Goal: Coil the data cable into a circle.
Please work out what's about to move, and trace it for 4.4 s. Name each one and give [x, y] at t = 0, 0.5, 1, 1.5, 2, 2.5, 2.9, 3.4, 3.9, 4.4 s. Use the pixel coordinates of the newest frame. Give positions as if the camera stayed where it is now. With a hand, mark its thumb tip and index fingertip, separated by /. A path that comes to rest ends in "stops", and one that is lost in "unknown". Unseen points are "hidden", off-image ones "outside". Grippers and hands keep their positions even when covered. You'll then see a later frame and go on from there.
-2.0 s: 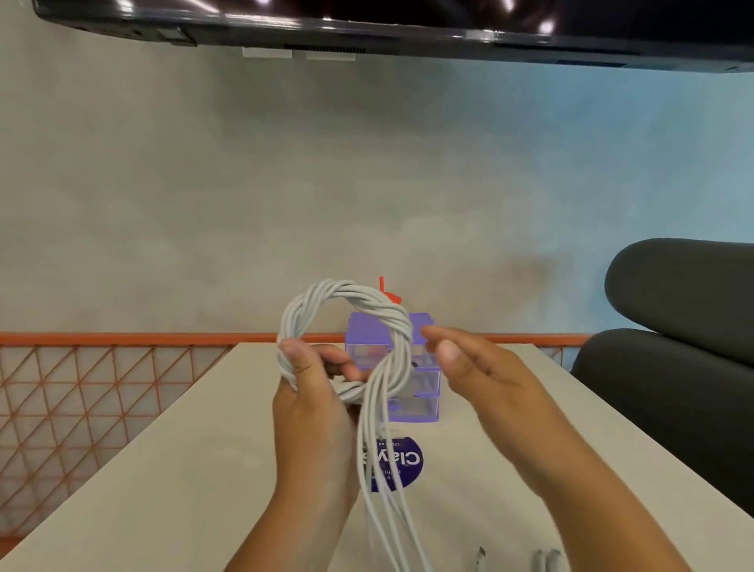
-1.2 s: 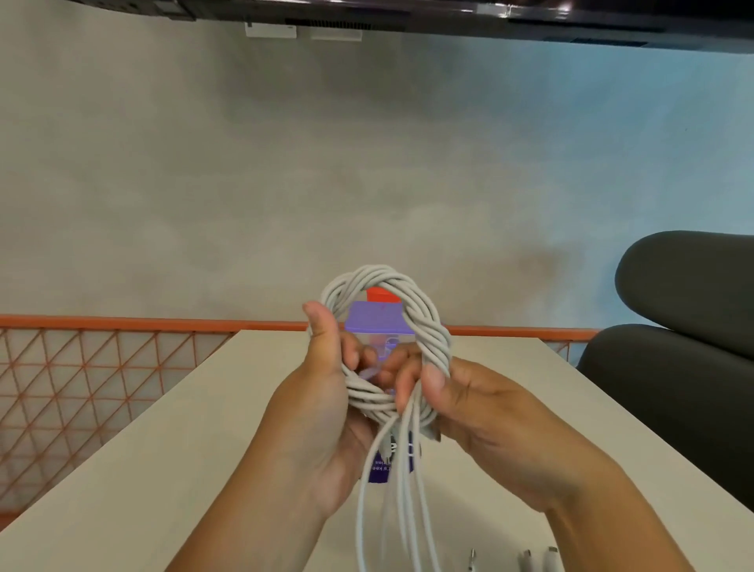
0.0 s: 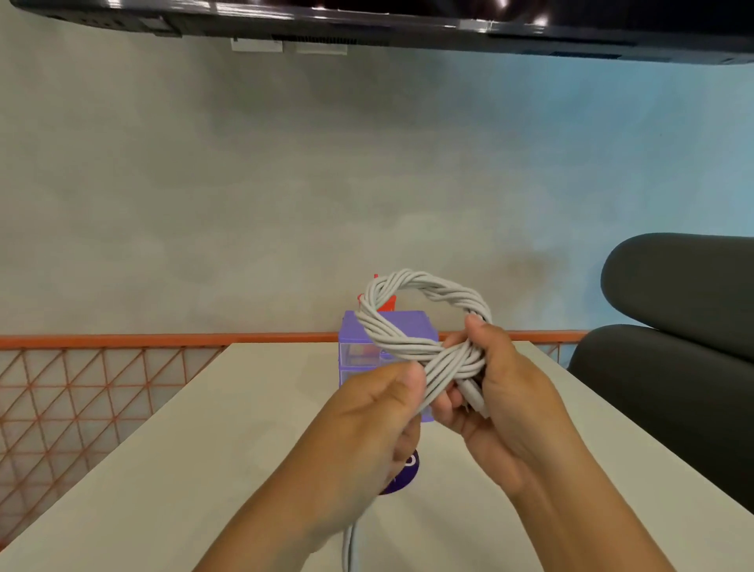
bundle of white data cables: [424, 328] [470, 315] [492, 297] [315, 398] [457, 334] [476, 331] [416, 333] [383, 361] [367, 357] [356, 361]
left hand: [434, 346]/[440, 415] [420, 397]/[381, 423] [338, 389]/[330, 454] [292, 506]/[301, 503] [232, 432]/[237, 407] [139, 379]/[157, 375] [342, 355]/[338, 370] [308, 306]/[401, 382] [374, 369]/[300, 296] [344, 363]/[331, 312]
right hand: [457, 311]/[443, 356] [510, 292]/[504, 333] [565, 275]/[553, 323] [345, 372]/[344, 432] [486, 317]/[476, 350] [524, 340]/[484, 349] [475, 355]/[430, 370] [440, 368]/[407, 396] [392, 356]/[379, 399] [375, 362]/[370, 391]

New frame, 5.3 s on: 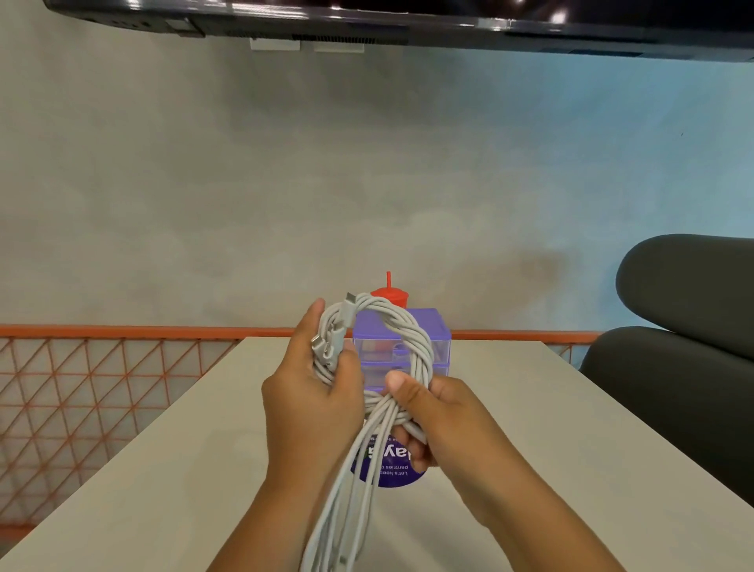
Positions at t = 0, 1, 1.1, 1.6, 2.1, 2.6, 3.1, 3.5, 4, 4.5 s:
bundle of white data cables: [375, 360] [393, 399] [397, 408] [409, 425] [398, 423] [376, 423] [413, 362] [376, 333] [430, 389] [428, 396]
left hand: [343, 342]/[322, 294] [299, 304]/[310, 309] [240, 286]/[252, 290] [185, 315]/[177, 316] [356, 375]/[378, 383] [281, 320]/[300, 331] [363, 320]/[406, 327] [350, 320]/[370, 359] [448, 399]/[460, 395] [413, 356]/[413, 311]
right hand: [385, 367]/[382, 412] [409, 385]/[417, 413] [414, 395]/[420, 423] [434, 408]/[440, 436] [412, 409]/[423, 437] [391, 424]/[392, 448] [439, 331]/[422, 383] [434, 331]/[402, 343] [461, 354]/[470, 313] [440, 410]/[449, 406]

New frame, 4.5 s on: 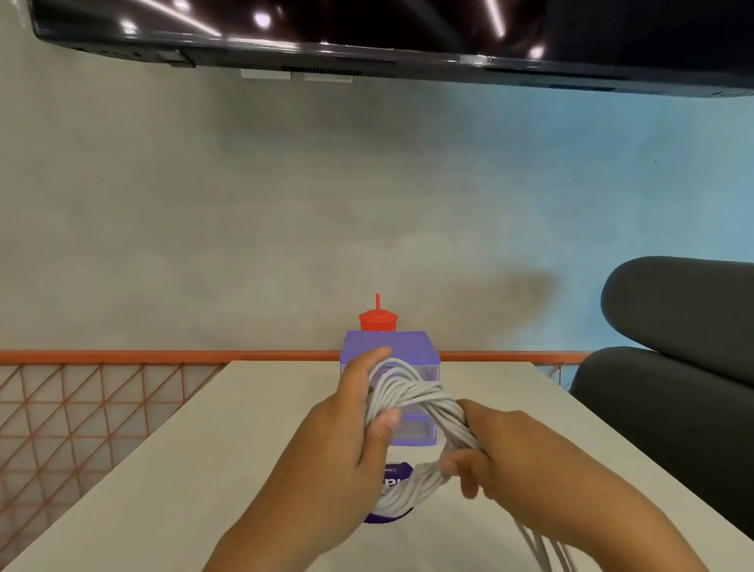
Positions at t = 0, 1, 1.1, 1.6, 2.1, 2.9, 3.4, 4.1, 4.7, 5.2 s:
bundle of white data cables: [415, 430] [349, 418] [345, 426] [337, 420] [361, 436] [370, 449] [370, 489] [387, 521] [381, 470] [395, 494]
left hand: [399, 389]/[398, 345] [326, 368]/[322, 347] [329, 371]/[329, 357] [312, 358]/[311, 363] [346, 373]/[351, 379] [371, 387]/[367, 361] [385, 418]/[386, 443] [422, 426]/[406, 495] [388, 387]/[381, 438] [434, 431]/[386, 453]
right hand: [428, 444]/[437, 439] [348, 432]/[365, 434] [362, 432]/[381, 426] [369, 435]/[374, 430] [351, 433]/[390, 444] [397, 444]/[370, 397] [406, 476]/[407, 480] [449, 424]/[455, 432] [400, 443]/[380, 358] [377, 455]/[386, 468]

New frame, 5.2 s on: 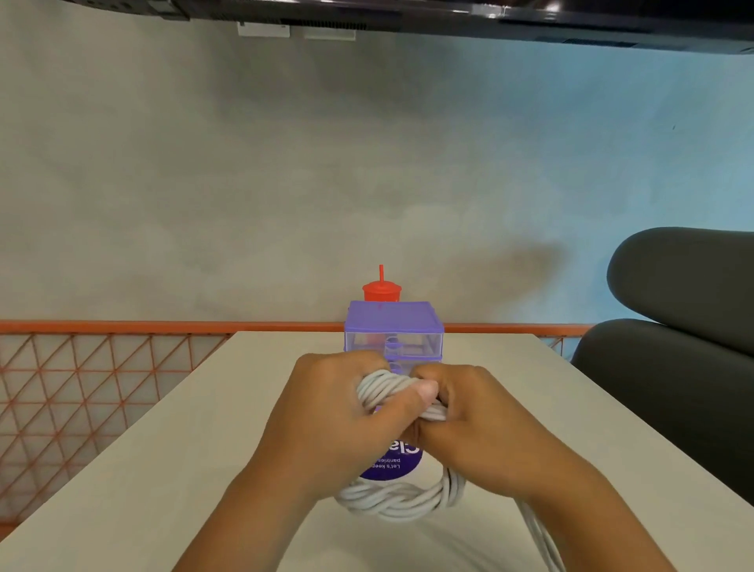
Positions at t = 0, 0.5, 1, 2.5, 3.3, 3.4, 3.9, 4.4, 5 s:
bundle of white data cables: [401, 446] [361, 407] [370, 410] [404, 378] [400, 385] [411, 391] [414, 430] [458, 443] [397, 437]
left hand: [439, 385]/[391, 408] [378, 330]/[337, 377] [353, 317]/[351, 383] [334, 311]/[368, 374] [352, 313]/[374, 365] [367, 325]/[350, 348] [373, 336]/[428, 434] [419, 359]/[402, 415] [407, 351]/[405, 405]
right hand: [382, 410]/[391, 422] [372, 384]/[373, 336] [382, 368]/[389, 309] [401, 352]/[437, 267] [410, 365]/[408, 292] [426, 367]/[420, 302] [415, 388]/[376, 351] [428, 407]/[394, 357] [384, 409]/[382, 347]

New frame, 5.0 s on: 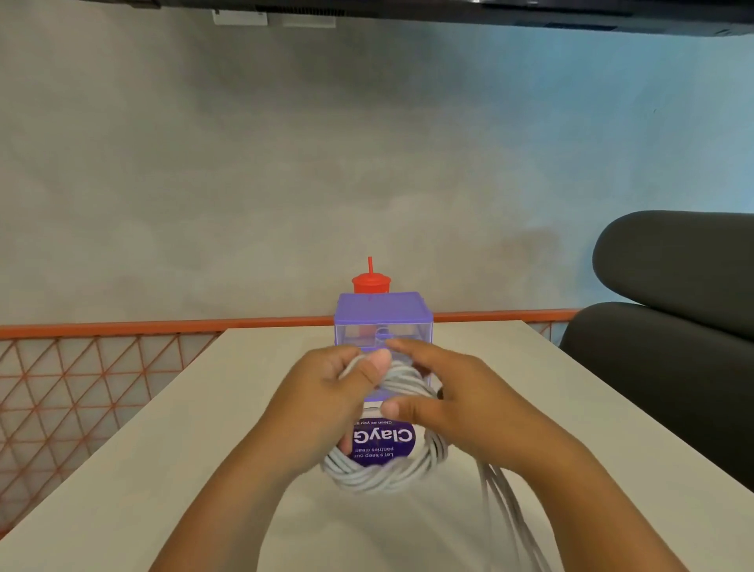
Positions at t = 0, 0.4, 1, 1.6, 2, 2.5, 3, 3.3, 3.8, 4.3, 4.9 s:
bundle of white data cables: [386, 425] [355, 413] [381, 420] [368, 405] [391, 422] [397, 437] [420, 475] [424, 482] [353, 405] [385, 455] [299, 405]
left hand: [394, 340]/[393, 393] [351, 322]/[353, 395] [367, 328]/[380, 398] [346, 320]/[373, 386] [373, 334]/[390, 385] [372, 353]/[402, 410] [382, 429]/[413, 445] [434, 406]/[431, 425] [348, 332]/[341, 371] [424, 400]/[422, 404] [320, 346]/[291, 381]
right hand: [373, 398]/[369, 337] [420, 362]/[414, 365] [478, 344]/[446, 342] [461, 382]/[446, 329] [372, 387]/[399, 373] [390, 417]/[404, 405] [386, 434]/[400, 409] [418, 366]/[412, 404] [464, 376]/[425, 366] [491, 328]/[474, 322] [486, 425]/[465, 426]

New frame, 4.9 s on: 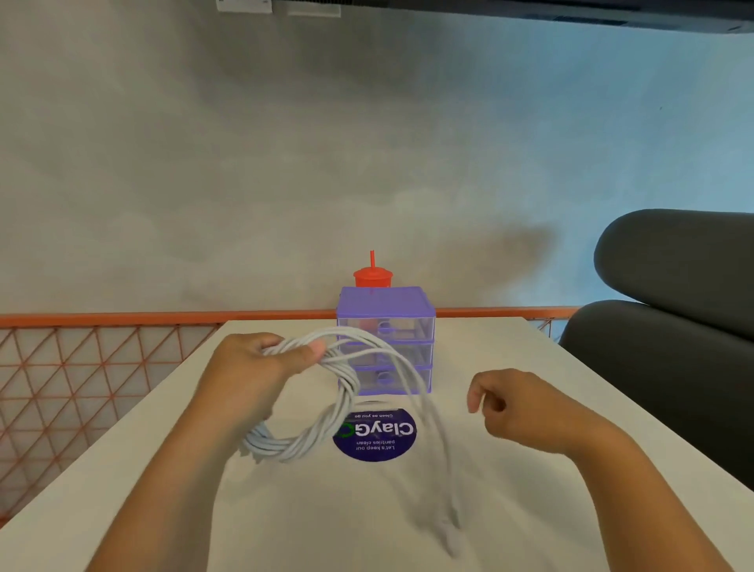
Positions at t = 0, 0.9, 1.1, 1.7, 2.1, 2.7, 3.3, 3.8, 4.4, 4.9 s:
bundle of white data cables: [304, 396] [305, 395] [300, 387] [338, 404] [315, 382] [362, 459] [386, 410] [396, 409] [406, 392] [401, 409]
left hand: [325, 338]/[296, 373] [328, 330]/[305, 365] [321, 327]/[300, 359] [365, 342]/[333, 375] [328, 314]/[325, 340] [429, 441]/[426, 418] [420, 380]/[383, 385] [402, 339]/[382, 389] [386, 318]/[375, 363] [394, 378]/[401, 390]
right hand: [488, 419]/[468, 420] [458, 388]/[448, 391] [506, 399]/[494, 404] [358, 419]/[371, 303] [361, 429]/[354, 361] [449, 358]/[455, 358] [463, 357]/[442, 375] [433, 361]/[442, 281] [451, 323]/[441, 396] [419, 379]/[444, 399]

